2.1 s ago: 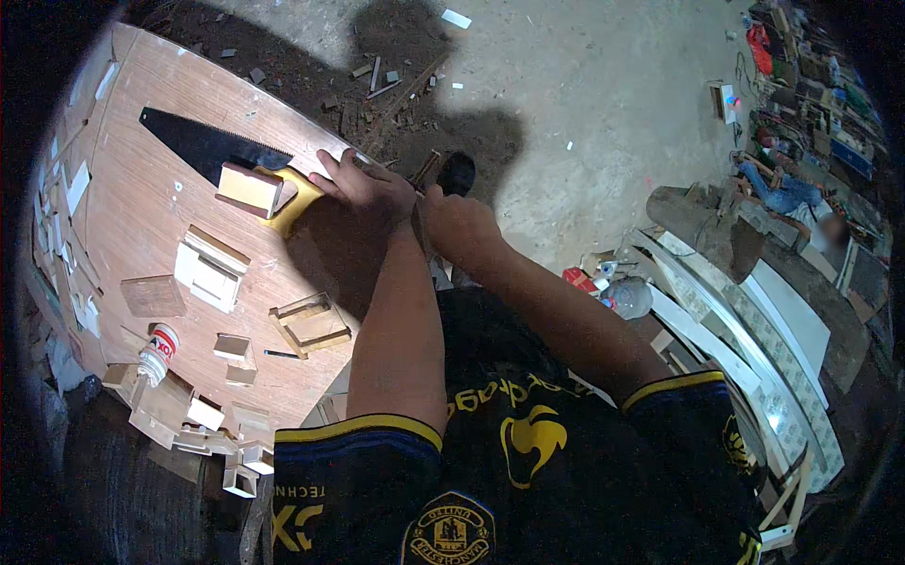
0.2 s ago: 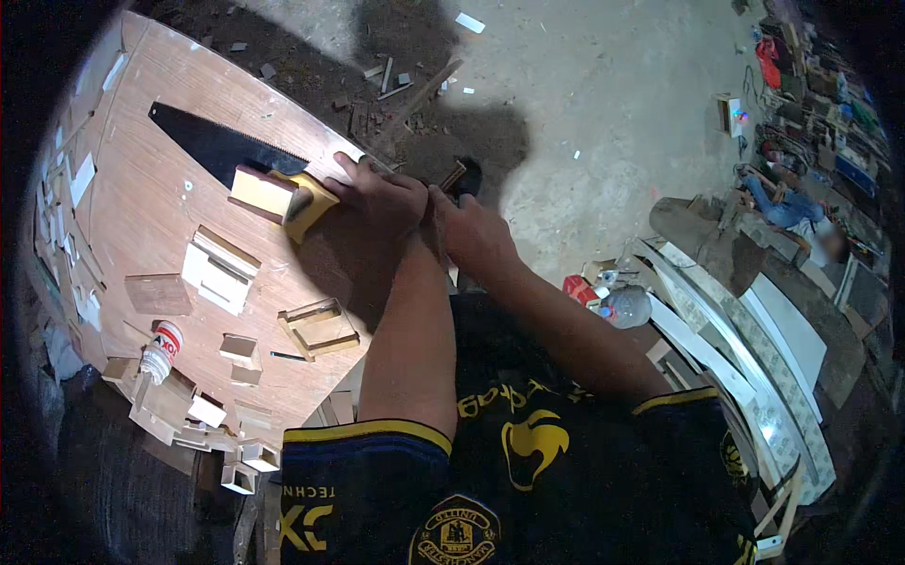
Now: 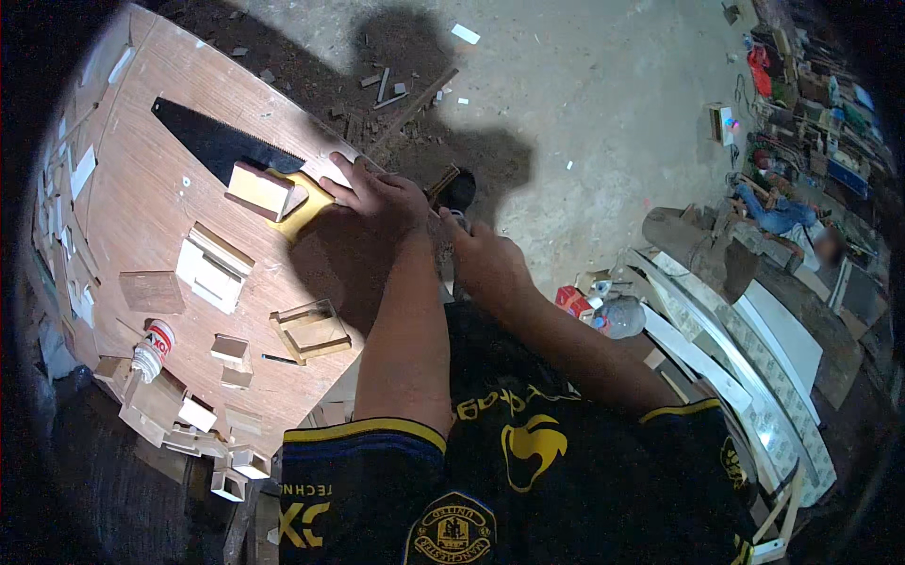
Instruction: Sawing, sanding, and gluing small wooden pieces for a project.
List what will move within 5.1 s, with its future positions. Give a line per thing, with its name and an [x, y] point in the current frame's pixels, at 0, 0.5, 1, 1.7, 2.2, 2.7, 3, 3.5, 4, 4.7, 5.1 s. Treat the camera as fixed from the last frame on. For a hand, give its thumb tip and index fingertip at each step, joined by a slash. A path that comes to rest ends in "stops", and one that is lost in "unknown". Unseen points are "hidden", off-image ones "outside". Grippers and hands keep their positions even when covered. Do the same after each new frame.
thin dark-bladed hand saw: [433, 210] [434, 208] [427, 211] [427, 196] [426, 197] [424, 200] [421, 195] [433, 209] [434, 215] [432, 211] [425, 197]
right hand: [463, 252]/[446, 210] [469, 245]/[452, 209] [468, 263]/[450, 221] [456, 242]/[443, 199] [455, 243]/[447, 198] [445, 229]/[437, 202] [445, 230]/[432, 201] [473, 255]/[454, 218] [475, 260]/[448, 223] [471, 259]/[446, 220] [464, 241]/[440, 205]

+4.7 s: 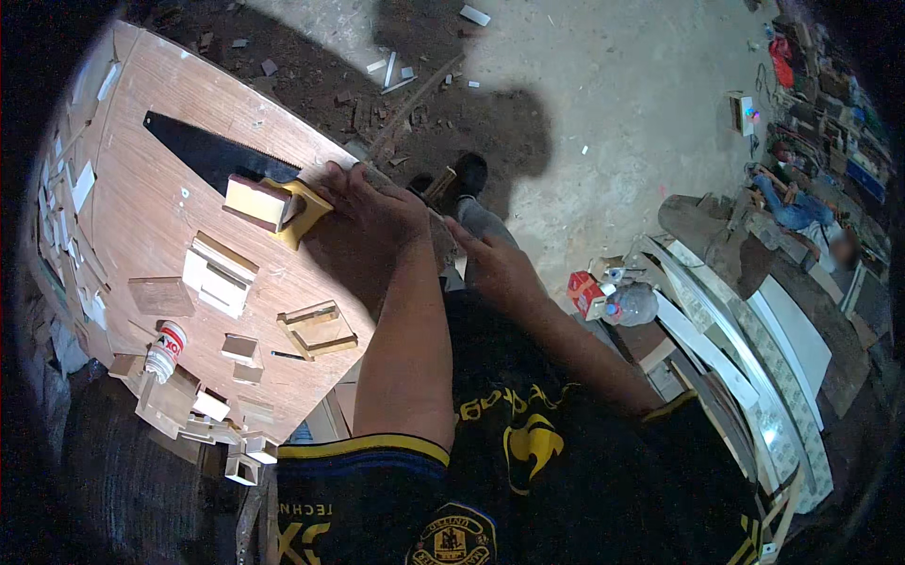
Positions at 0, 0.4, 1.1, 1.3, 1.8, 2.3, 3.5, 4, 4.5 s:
right hand: [475, 260]/[449, 222] [468, 242]/[442, 207] [473, 252]/[447, 213] [479, 265]/[452, 227] [471, 253]/[443, 215] [483, 270]/[454, 229] [471, 263]/[449, 216] [472, 256]/[443, 211] [480, 258]/[449, 217]

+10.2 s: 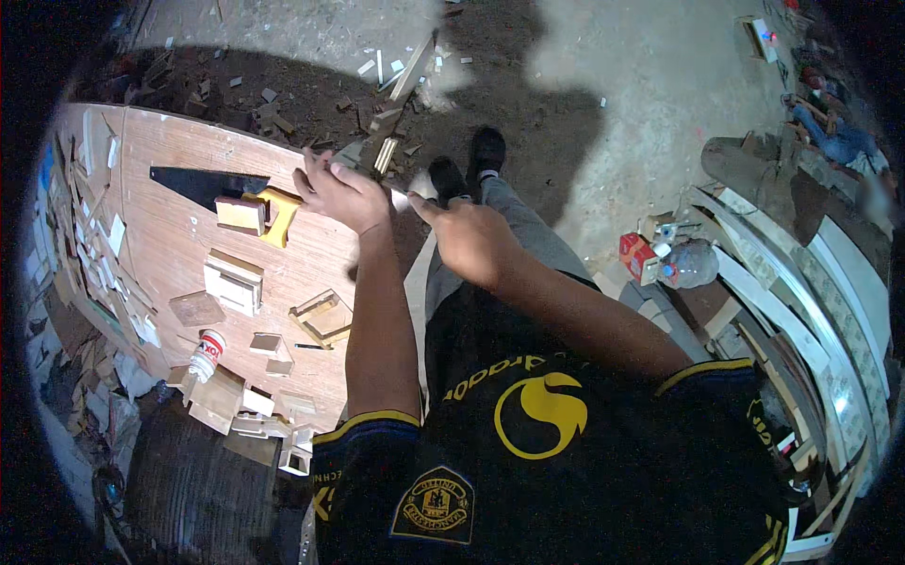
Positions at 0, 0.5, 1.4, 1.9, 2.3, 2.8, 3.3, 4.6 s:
thin dark-bladed hand saw: [396, 191] [404, 194] [388, 190] [380, 197] [371, 197] [369, 204] [359, 201] [401, 189]
bundle of short wooden strips: [385, 155] [383, 157] [379, 149] [383, 146] [387, 145] [390, 148] [388, 147] [311, 262]
left hand: [339, 165]/[328, 152] [384, 185]/[378, 141] [386, 181]/[391, 137] [390, 181]/[394, 137] [392, 178]/[394, 137] [395, 176]/[400, 139] [394, 175]/[401, 136] [322, 263]/[292, 247]
right hand: [447, 230]/[418, 198] [445, 227]/[416, 194] [448, 227]/[422, 195] [441, 224]/[419, 192] [438, 216]/[412, 185] [440, 217]/[410, 189] [435, 214]/[405, 184] [516, 186]/[479, 156]

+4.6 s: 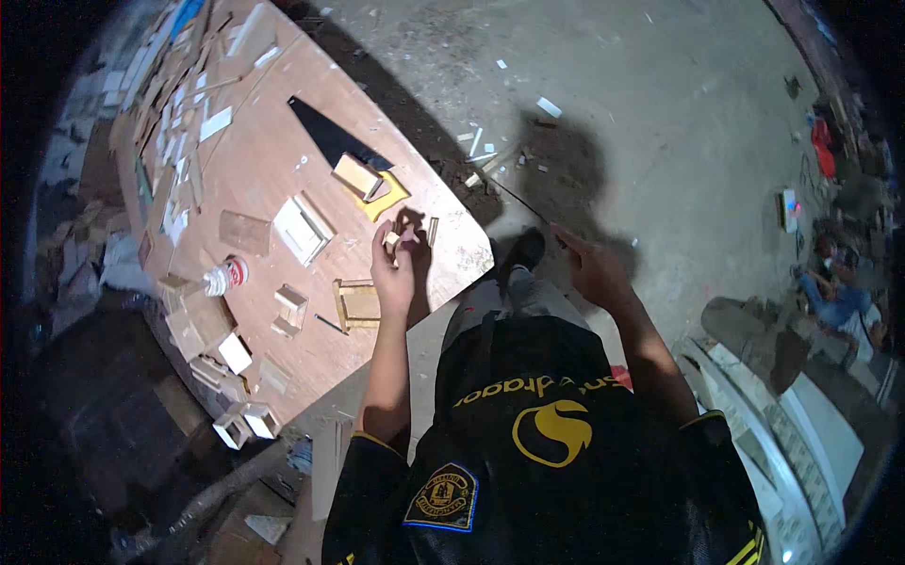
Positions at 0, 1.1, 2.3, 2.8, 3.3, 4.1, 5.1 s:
thin dark-bladed hand saw: [526, 206] [426, 184] [401, 212] stops
bundle of short wooden strips: [392, 243] [306, 360] [310, 440] [318, 450] [321, 460] [307, 473] [330, 486]
left hand: [399, 248]/[384, 223] [316, 367]/[312, 355] [296, 427]/[294, 409] [301, 440]/[298, 409] [302, 450]/[299, 415] [294, 469]/[281, 431] [316, 480]/[301, 441]
right hand: [571, 256]/[555, 225] [464, 216]/[450, 199] [303, 391]/[283, 395] [300, 409]/[286, 403] [298, 422]/[292, 419] [290, 427]/[280, 427] [303, 435]/[293, 426]

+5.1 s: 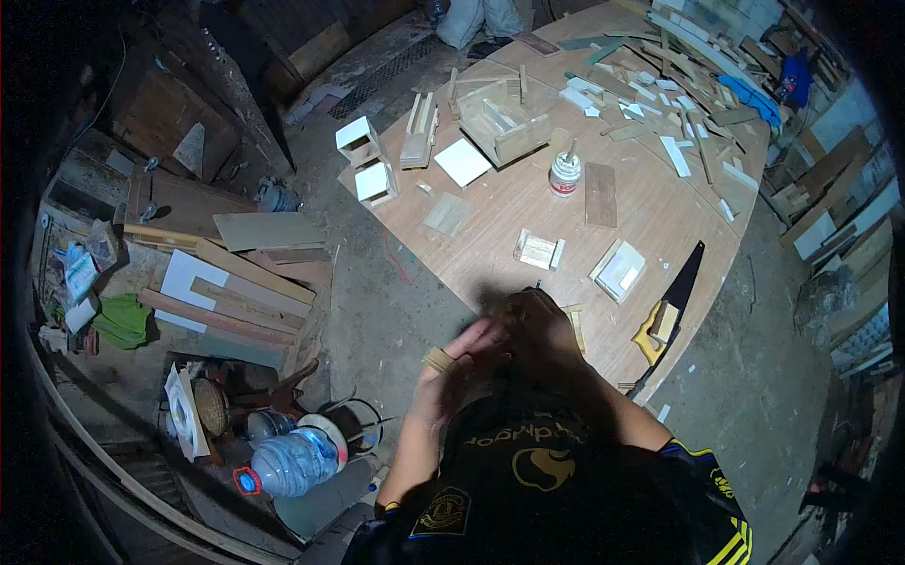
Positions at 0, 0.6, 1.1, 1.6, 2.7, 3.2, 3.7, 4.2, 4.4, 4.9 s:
bundle of short wooden strips: [441, 362] [397, 358] [376, 361] [354, 361] [356, 341] [382, 335] [419, 341] [403, 336] stops
left hand: [468, 356]/[488, 319] [407, 335]/[417, 305] [381, 340]/[390, 308] [356, 341]/[366, 310] [364, 323]/[382, 295] [406, 324]/[421, 280] [437, 342]/[473, 297] [441, 344]/[462, 308] [430, 342]/[454, 321] [437, 350]/[443, 281]
right hand: [503, 324]/[506, 309] [504, 331]/[508, 330] [502, 301]/[477, 307] [456, 300]/[430, 296] [476, 336]/[477, 337] [451, 324]/[453, 280] [468, 309]/[467, 298] [473, 309]/[463, 308] [471, 316]/[460, 313] [469, 299]/[457, 311]

